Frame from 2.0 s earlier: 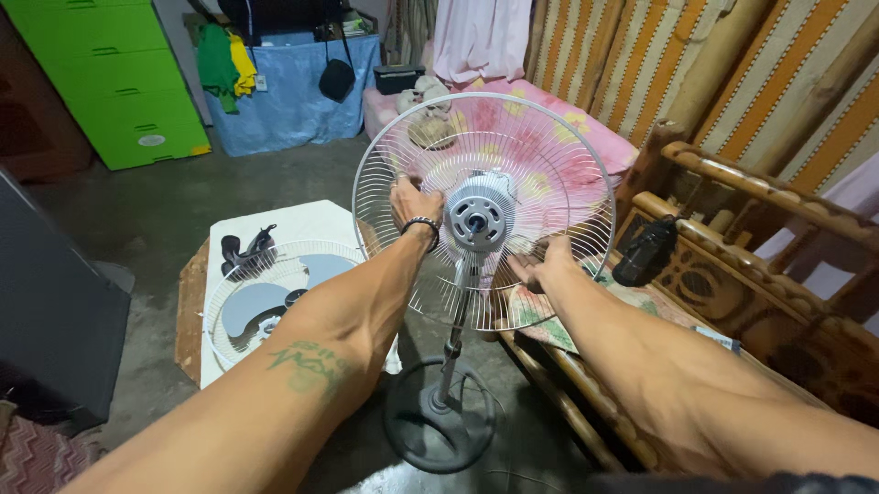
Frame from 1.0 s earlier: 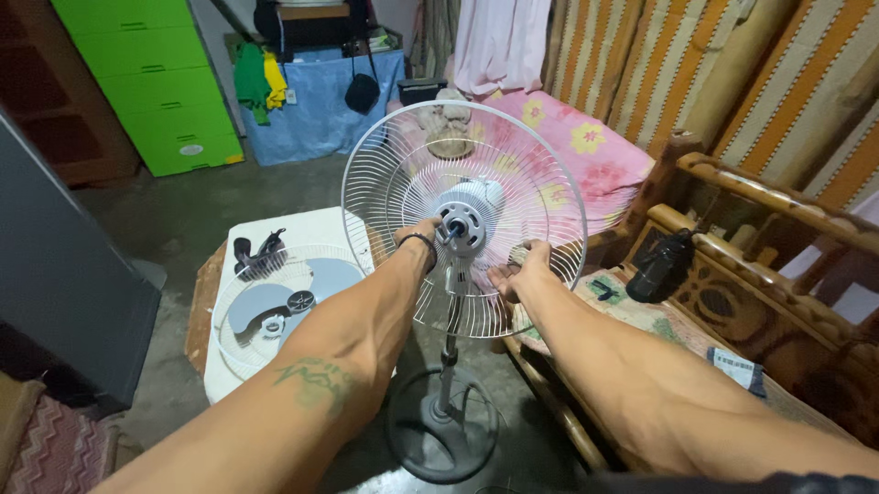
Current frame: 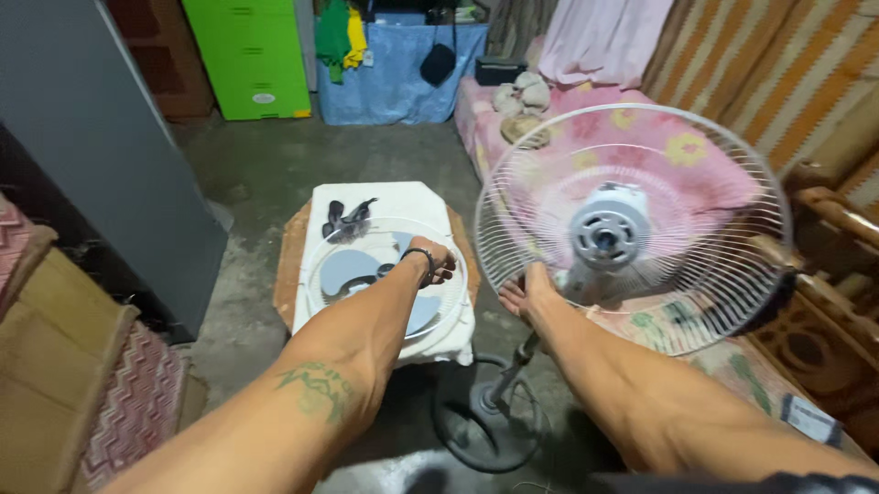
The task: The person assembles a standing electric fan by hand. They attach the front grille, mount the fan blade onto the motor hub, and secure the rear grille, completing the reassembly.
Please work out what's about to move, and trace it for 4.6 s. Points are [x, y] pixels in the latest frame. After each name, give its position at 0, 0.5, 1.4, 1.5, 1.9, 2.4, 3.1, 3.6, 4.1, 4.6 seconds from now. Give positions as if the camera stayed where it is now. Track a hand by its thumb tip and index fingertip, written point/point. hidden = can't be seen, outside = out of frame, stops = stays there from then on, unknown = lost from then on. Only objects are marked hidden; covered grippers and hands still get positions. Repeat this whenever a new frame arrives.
white plastic lock nut: [357, 292] [357, 292] [357, 292] [357, 292] [357, 292] [357, 292] [357, 292] [374, 292] [372, 284] [381, 268]
left hand: [455, 259]/[453, 262] [380, 276]/[375, 270] [363, 270]/[358, 272] [361, 271]/[357, 274] [361, 277]/[357, 278] [369, 290]/[367, 275] [371, 296]/[368, 285] [360, 289]/[355, 301] [365, 294]/[360, 289] [380, 274]/[374, 262]
right hand: [526, 271]/[517, 276] [450, 274]/[453, 280] [432, 265]/[435, 269] [431, 267]/[433, 271] [422, 266]/[425, 270] [411, 260]/[414, 266] [413, 264]/[415, 267] [417, 272]/[420, 275] [412, 268]/[415, 273] [414, 251]/[417, 254]

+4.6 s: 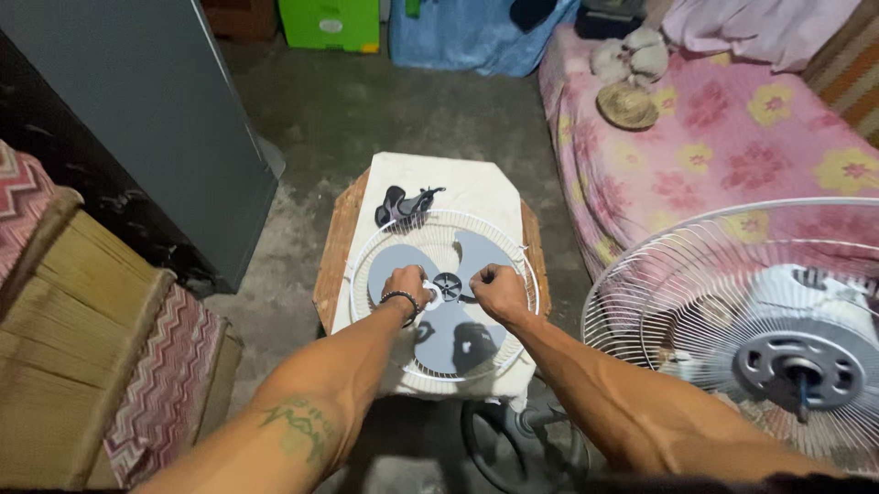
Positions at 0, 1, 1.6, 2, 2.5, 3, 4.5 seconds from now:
white plastic lock nut: [431, 294] [524, 292] [642, 324] [702, 354] [749, 373] [717, 340] [691, 312]
left hand: [429, 297]/[422, 279] [521, 294]/[519, 279] [634, 307]/[638, 295] [692, 325]/[695, 317] [747, 349]/[750, 338] [724, 327]/[723, 313] [700, 320]/[690, 312]
right hand: [474, 282]/[477, 285] [543, 303]/[552, 299] [674, 350]/[680, 341] [748, 390]/[755, 383] [790, 406]/[800, 406] [749, 360]/[748, 360] [719, 297]/[691, 300]

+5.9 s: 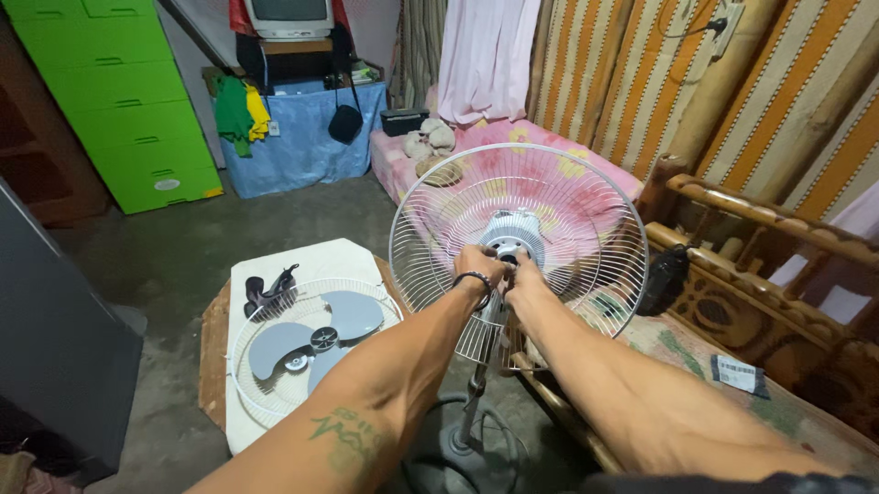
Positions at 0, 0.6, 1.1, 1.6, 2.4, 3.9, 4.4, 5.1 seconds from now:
left hand: [513, 269]/[493, 255] [492, 280]/[493, 250] [494, 276]/[492, 250] [501, 282]/[498, 252] [467, 268]/[463, 275] [480, 120]/[498, 156] [504, 151]/[500, 123] [484, 147]/[489, 135]
right hand: [521, 248]/[507, 256] [521, 251]/[504, 257] [523, 249]/[512, 254] [524, 251]/[506, 257] [528, 262]/[495, 272] [521, 244]/[490, 263] stops

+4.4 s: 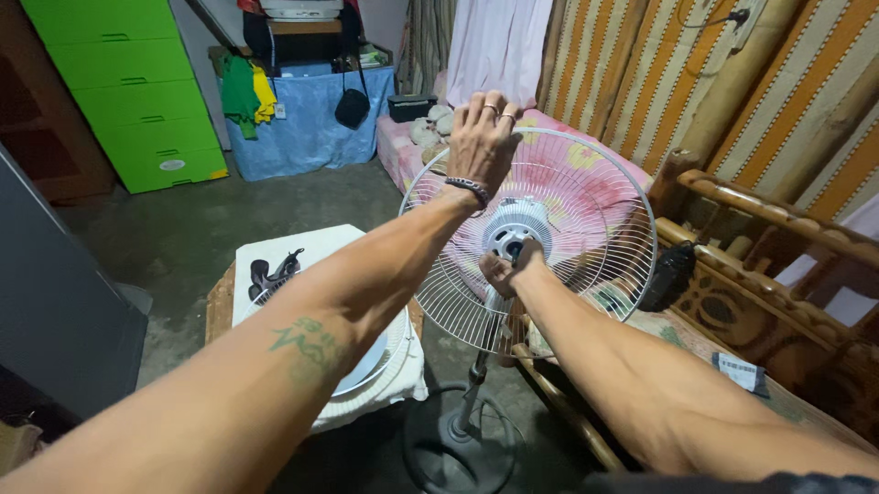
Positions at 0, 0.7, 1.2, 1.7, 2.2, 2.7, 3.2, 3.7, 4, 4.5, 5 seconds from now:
left hand: [518, 140]/[514, 111] [496, 136]/[502, 123] [492, 138]/[499, 133] [492, 134]/[496, 132] [489, 130]/[491, 135] [487, 133]/[486, 131] [473, 133]/[476, 133] stops

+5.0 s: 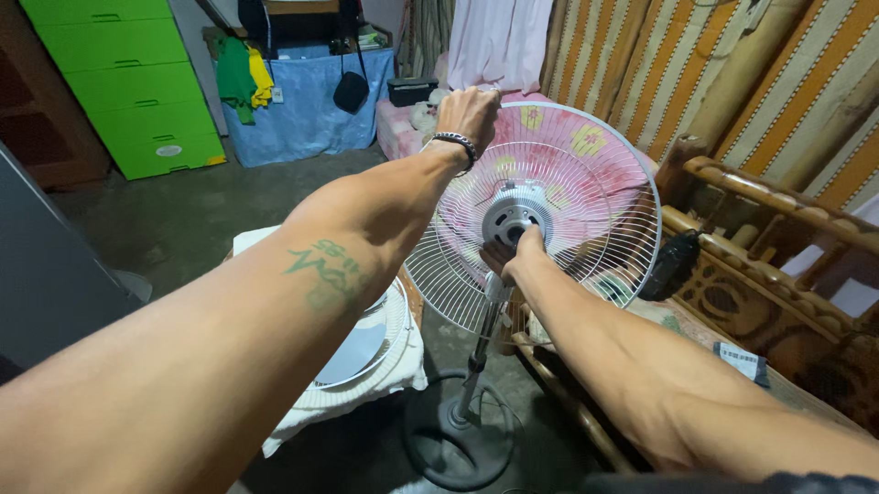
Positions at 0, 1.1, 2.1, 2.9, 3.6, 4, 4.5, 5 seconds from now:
right hand: [535, 222]/[501, 237] [528, 240]/[497, 236] [544, 225]/[514, 234] [546, 225]/[511, 235] [544, 222]/[509, 234] [542, 228]/[503, 241] [536, 218]/[507, 237] [541, 233]/[497, 236]

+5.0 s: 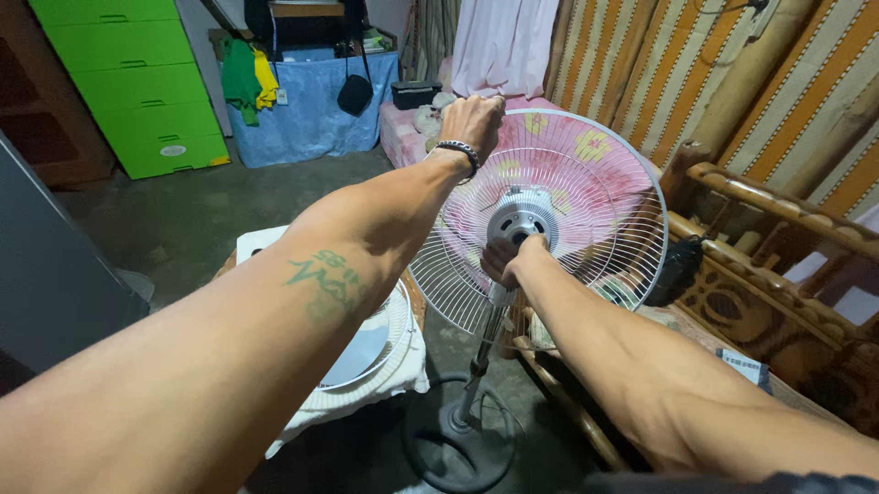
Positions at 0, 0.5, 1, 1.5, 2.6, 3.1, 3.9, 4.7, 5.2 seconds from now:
left hand: [496, 116]/[495, 116] [495, 118]/[494, 117] [494, 118]/[493, 117] [492, 115]/[494, 118] [494, 118]/[492, 117] [491, 119]/[489, 119] [489, 121]/[489, 119] [482, 144]/[499, 95] [485, 181]/[510, 132]
right hand: [541, 239]/[498, 241] [534, 220]/[515, 236] [534, 232]/[504, 243] [523, 213]/[512, 231] [536, 230]/[500, 241] [539, 230]/[509, 240] [539, 234]/[512, 235] [540, 232]/[519, 235] [541, 226]/[521, 231]

